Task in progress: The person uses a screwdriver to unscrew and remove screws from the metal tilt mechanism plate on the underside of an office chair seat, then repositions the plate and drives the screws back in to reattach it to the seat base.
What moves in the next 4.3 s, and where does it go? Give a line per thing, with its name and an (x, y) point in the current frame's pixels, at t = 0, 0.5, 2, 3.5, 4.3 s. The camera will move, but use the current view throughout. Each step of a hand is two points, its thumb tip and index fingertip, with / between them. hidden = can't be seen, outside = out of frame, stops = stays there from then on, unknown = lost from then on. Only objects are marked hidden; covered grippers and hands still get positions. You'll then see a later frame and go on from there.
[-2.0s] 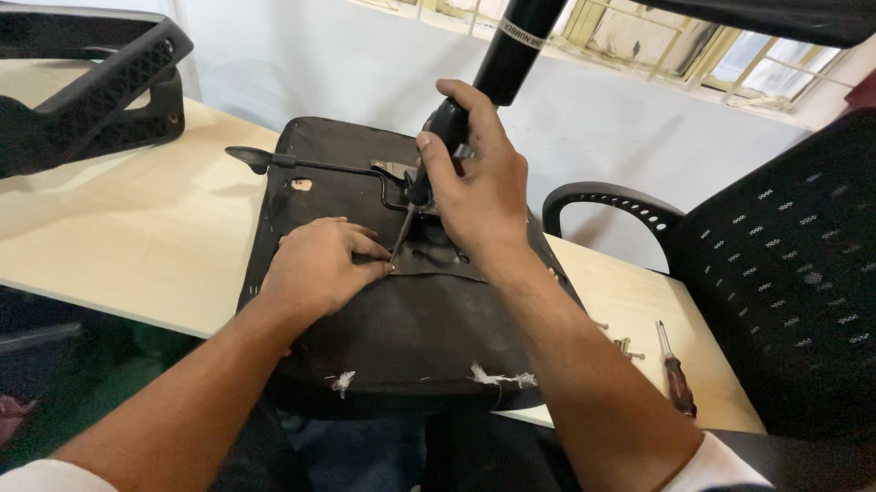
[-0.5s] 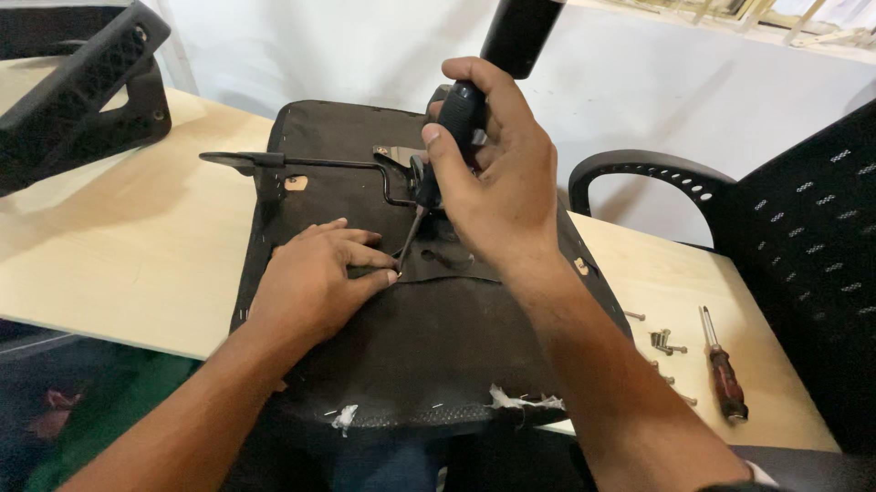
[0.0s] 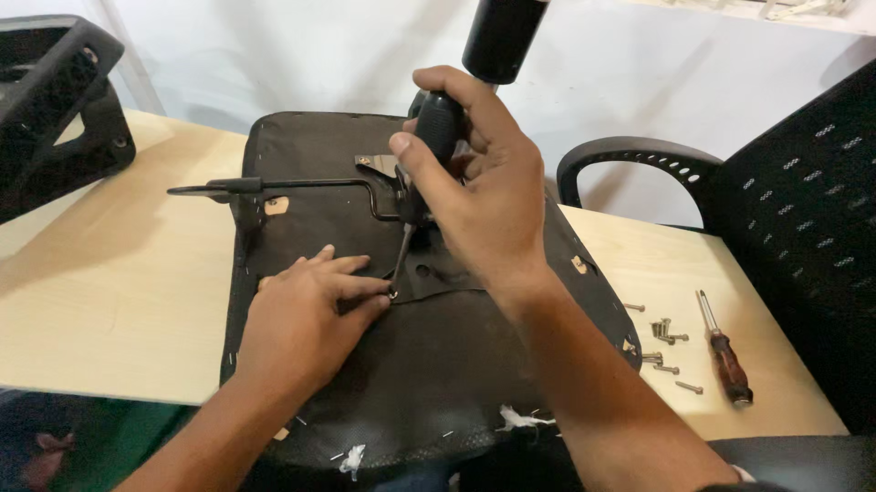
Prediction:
black-handled screwdriver: (422, 180) (418, 181) (405, 164) (399, 203) (401, 221)
left hand: (382, 303)/(384, 281) (376, 297)/(376, 272) (382, 288)/(380, 266) (396, 306)/(391, 292) (399, 312)/(387, 290)
right hand: (397, 139)/(416, 76) (403, 150)/(422, 87) (384, 125)/(403, 65) (370, 170)/(384, 85) (373, 192)/(378, 109)

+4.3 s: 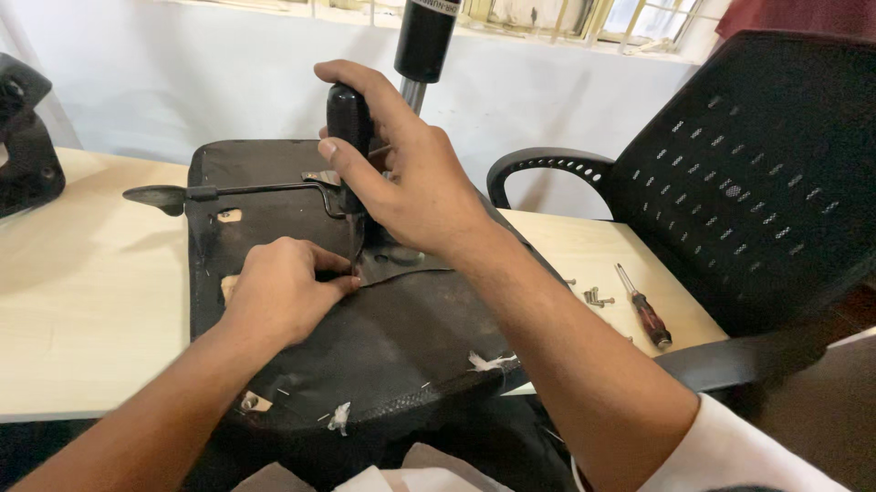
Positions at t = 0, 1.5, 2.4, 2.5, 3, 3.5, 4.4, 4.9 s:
black-handled screwdriver: (352, 175) (388, 185) (448, 287) (458, 286) (412, 188) (371, 183) (353, 176) (351, 179)
left hand: (355, 283)/(341, 266) (348, 284)/(356, 269) (340, 270)/(344, 257) (341, 273)/(344, 262) (325, 288)/(344, 270) (324, 292)/(339, 276) (337, 290)/(338, 272) (336, 287)/(338, 271)
right hand: (323, 148)/(321, 70) (378, 157)/(399, 88) (420, 244)/(414, 254) (429, 245)/(425, 258) (409, 133)/(445, 94) (354, 136)/(389, 70) (339, 116)/(359, 71) (326, 109)/(352, 71)

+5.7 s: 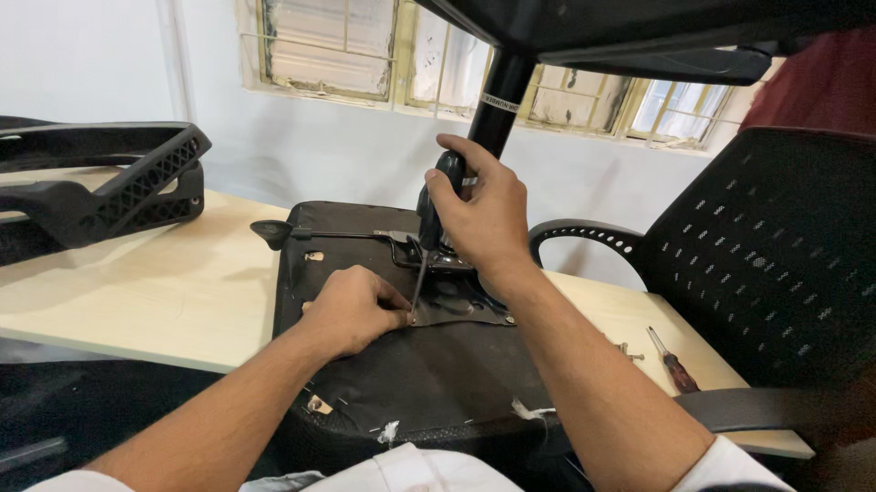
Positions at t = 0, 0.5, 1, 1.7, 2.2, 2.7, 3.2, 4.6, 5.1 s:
right hand: (433, 176)/(443, 141) (426, 178)/(440, 144) (416, 185)/(430, 143) (418, 185)/(435, 146) (434, 186)/(446, 143) (422, 178)/(430, 144) (421, 169)/(432, 146) (425, 181)/(435, 153) (435, 191)/(434, 154)

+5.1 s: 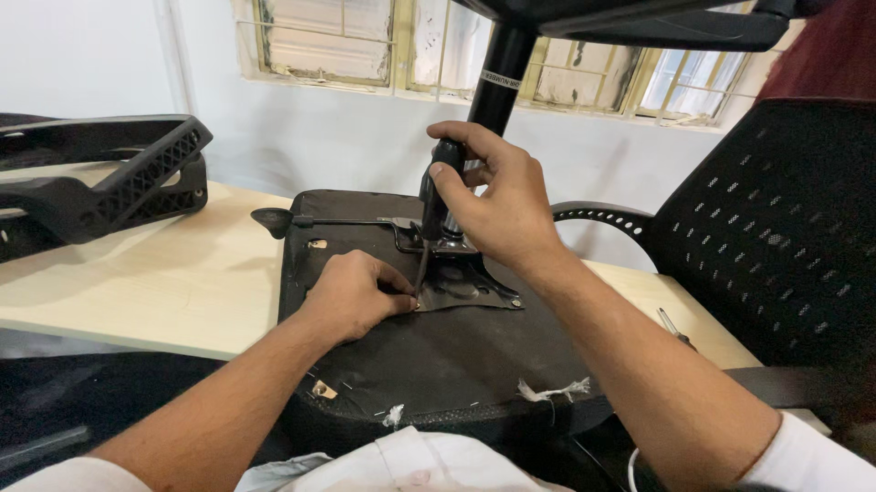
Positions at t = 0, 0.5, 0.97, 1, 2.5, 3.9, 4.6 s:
right hand: (436, 171)/(433, 133) (440, 175)/(439, 133) (436, 175)/(422, 136) (435, 175)/(421, 137) (422, 174)/(424, 128) (415, 185)/(419, 121) (438, 174)/(441, 132)

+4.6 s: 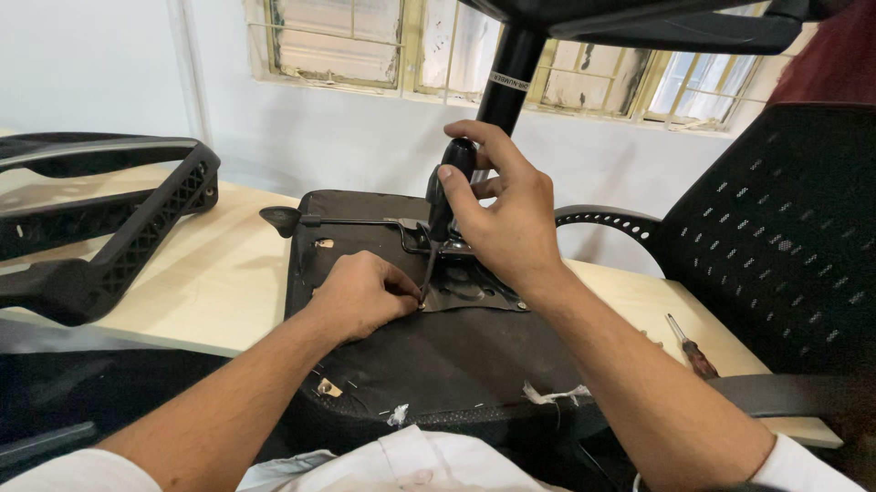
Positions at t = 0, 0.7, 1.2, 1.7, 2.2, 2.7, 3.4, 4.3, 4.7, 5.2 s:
right hand: (446, 176)/(449, 135) (438, 183)/(449, 141) (438, 183)/(441, 136) (421, 182)/(424, 143) (419, 186)/(416, 141) (433, 174)/(441, 151) (435, 176)/(455, 149) (442, 187)/(442, 138) (443, 185)/(446, 142) (431, 182)/(428, 135)

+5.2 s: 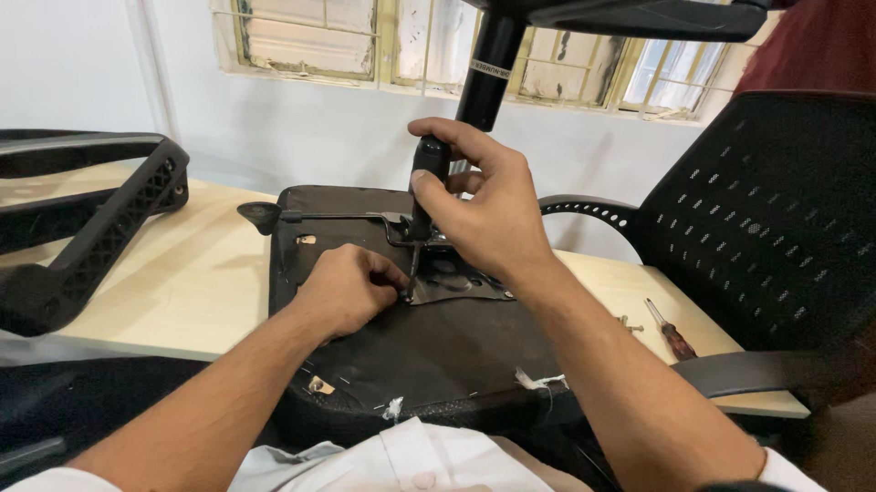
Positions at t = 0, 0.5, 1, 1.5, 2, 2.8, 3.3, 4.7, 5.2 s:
black-handled screwdriver: (422, 212) (416, 216) (436, 213) (447, 216) (444, 215) (441, 215) stops
right hand: (412, 174)/(407, 126) (393, 176)/(397, 136) (443, 171)/(448, 121) (456, 166)/(462, 130) (454, 167)/(462, 131) (460, 165)/(462, 129) (448, 166)/(456, 131) (446, 166)/(450, 126) (435, 163)/(445, 136)

